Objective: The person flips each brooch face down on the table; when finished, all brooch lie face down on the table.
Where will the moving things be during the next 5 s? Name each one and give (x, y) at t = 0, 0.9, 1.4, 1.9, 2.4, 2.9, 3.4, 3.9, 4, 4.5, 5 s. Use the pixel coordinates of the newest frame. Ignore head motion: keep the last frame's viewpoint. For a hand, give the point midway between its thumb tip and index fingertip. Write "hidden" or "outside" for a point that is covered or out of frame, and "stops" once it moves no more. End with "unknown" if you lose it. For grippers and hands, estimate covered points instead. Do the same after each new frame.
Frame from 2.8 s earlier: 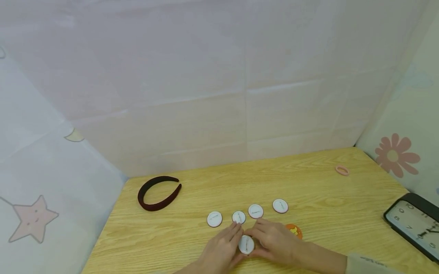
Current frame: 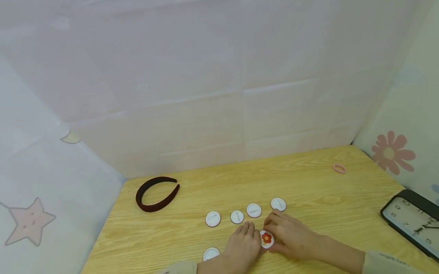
left hand: (254, 238) (255, 240) (257, 237) (254, 234) (255, 241) (254, 239) (253, 238) (258, 233) (263, 230) (275, 227) (276, 231)
right hand: (260, 240) (260, 235) (259, 234) (255, 238) (256, 239) (257, 240) (256, 239) (262, 233) (266, 230) (283, 228) (285, 231)

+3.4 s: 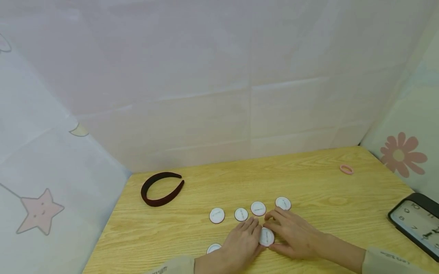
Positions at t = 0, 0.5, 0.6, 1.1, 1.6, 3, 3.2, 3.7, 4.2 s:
round orange brooch with yellow figure: hidden hidden (294, 231) (294, 231) (294, 231) (294, 231) (294, 233) (294, 228) (291, 221)
left hand: (257, 236) (262, 231) (267, 228) (279, 226) (280, 230) (284, 232) (284, 234) (287, 228) (283, 221)
right hand: (260, 237) (265, 232) (270, 229) (288, 228) (289, 230) (286, 232) (287, 234) (289, 231) (289, 221)

